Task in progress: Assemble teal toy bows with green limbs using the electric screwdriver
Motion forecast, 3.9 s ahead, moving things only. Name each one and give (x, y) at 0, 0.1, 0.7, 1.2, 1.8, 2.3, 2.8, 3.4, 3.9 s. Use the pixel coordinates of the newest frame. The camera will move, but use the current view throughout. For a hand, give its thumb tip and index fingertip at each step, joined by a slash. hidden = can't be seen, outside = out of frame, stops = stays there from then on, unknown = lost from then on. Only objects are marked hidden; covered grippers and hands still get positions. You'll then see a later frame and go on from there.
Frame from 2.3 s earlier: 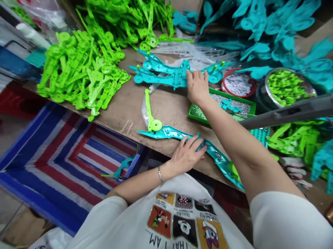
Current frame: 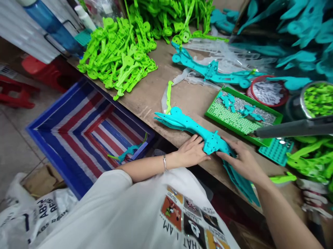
left hand: (210, 158)/(212, 148) (209, 158)/(211, 148) (184, 149)/(190, 149) (170, 129)/(169, 127) (169, 130)/(170, 125) (167, 131)/(170, 124) (169, 130)/(170, 123) (175, 128)/(175, 114) (166, 120)/(175, 115)

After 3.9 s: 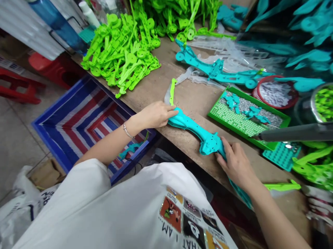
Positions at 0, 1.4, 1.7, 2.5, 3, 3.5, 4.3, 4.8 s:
teal bow cover shell: (210, 143) (209, 143) (208, 143) (207, 144) (208, 143) (209, 139) (208, 136) (219, 135)
teal bow base with green limbs: (205, 148) (205, 148) (204, 149) (204, 149) (204, 148) (206, 145) (204, 141) (214, 140)
left hand: (167, 119)/(177, 114) (200, 140)/(214, 129) (201, 134)/(200, 131) (201, 133)/(203, 129) (211, 150)/(203, 147) (220, 146)/(211, 146) (242, 161)/(228, 156) (246, 160)/(232, 157)
right hand: (216, 153)/(220, 136) (217, 153)/(219, 138) (219, 153)/(220, 137) (220, 142)/(216, 138) (220, 140)/(213, 138) (229, 140)/(219, 150) unknown

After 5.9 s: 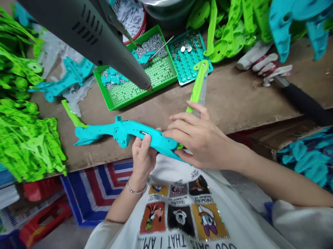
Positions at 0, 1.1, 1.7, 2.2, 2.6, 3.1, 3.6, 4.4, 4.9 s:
teal bow cover shell: (121, 131) (121, 131) (121, 131) (124, 131) (127, 129) (126, 128) (127, 127) (122, 127) (117, 128)
teal bow base with green limbs: (122, 139) (121, 138) (121, 139) (124, 139) (127, 137) (127, 136) (127, 135) (123, 135) (119, 136)
small red-handled screwdriver: (158, 53) (158, 53) (146, 47) (270, 154) (206, 155) (205, 150) (201, 163) (232, 102) (214, 88)
left hand: (150, 133)/(154, 130) (151, 131)/(154, 130) (153, 131)/(157, 130) (154, 131)/(157, 130) (153, 131)/(154, 129) (153, 130)/(154, 129) (153, 130)/(155, 128) (153, 127)/(154, 126) (149, 126)/(152, 125)
right hand: (176, 147)/(162, 139) (234, 69)/(222, 68) (140, 48)/(153, 62) (221, 155)/(226, 154) (192, 154)/(191, 154) (190, 153)/(190, 153) (187, 157)/(184, 160) (220, 109)/(219, 98) (200, 104)/(201, 99)

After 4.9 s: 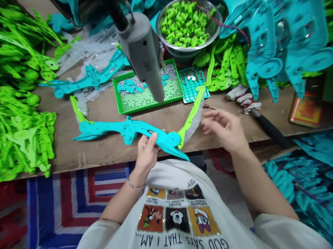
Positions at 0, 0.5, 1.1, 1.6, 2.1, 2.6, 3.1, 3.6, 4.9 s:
teal bow cover shell: (128, 130) (128, 132) (128, 133) (131, 133) (133, 134) (134, 135) (134, 134) (135, 133) (139, 141)
teal bow base with green limbs: (128, 138) (128, 139) (128, 141) (131, 140) (133, 142) (133, 143) (133, 141) (135, 140) (143, 148)
left hand: (158, 132)/(158, 132) (166, 138)/(160, 133) (172, 145)/(160, 138) (174, 146)/(163, 139) (176, 149)/(164, 142) (176, 147)/(165, 141) (175, 145)/(164, 140) (174, 143)/(168, 137) (80, 149)/(94, 147)
right hand: (200, 119)/(200, 116) (174, 141)/(176, 135) (183, 122)/(186, 121) (190, 117)/(189, 118) (186, 114)/(185, 116) (194, 115)/(192, 116) (180, 158)/(186, 160) (185, 140)/(191, 145) (117, 135)/(132, 132)

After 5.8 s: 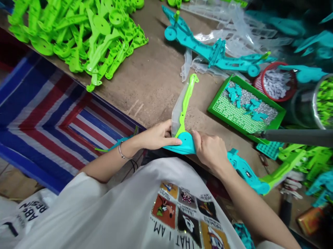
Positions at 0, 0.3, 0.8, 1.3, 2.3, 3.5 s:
teal bow cover shell: (226, 156) (229, 159) (230, 160) (228, 156) (228, 151) (238, 153)
teal bow base with green limbs: (226, 162) (229, 165) (230, 165) (228, 162) (227, 157) (235, 158)
gray electric screwdriver: (299, 137) (299, 137) (299, 137) (299, 137) (299, 137) (330, 136)
left hand: (182, 144)/(181, 131) (176, 151)/(182, 133) (177, 150)/(184, 132) (182, 141)/(183, 134) (183, 138)/(177, 137) (185, 127)/(182, 125)
right hand: (191, 132)/(194, 140) (193, 136)/(194, 146) (192, 136)/(193, 147) (191, 131)/(193, 140) (186, 116)/(188, 127) (299, 134)/(332, 135)

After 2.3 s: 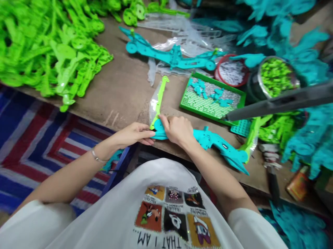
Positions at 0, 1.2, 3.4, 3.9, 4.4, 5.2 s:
teal bow cover shell: (204, 139) (211, 138) (201, 133) (200, 135) (191, 134) (181, 133)
teal bow base with green limbs: (204, 145) (209, 144) (201, 137) (198, 142) (189, 140) (180, 139)
gray electric screwdriver: (278, 104) (277, 106) (190, 111) (312, 118) (286, 113) outside
left hand: (159, 136)/(156, 136) (158, 125)/(159, 125) (154, 124)/(158, 129) (145, 120)/(146, 121) (130, 114)/(126, 108) (217, 176)/(227, 151)
right hand: (159, 116)/(167, 126) (246, 110)/(272, 105) (143, 123)/(153, 129) (246, 108)/(253, 98) (261, 103)/(264, 102) (316, 143)/(319, 137)

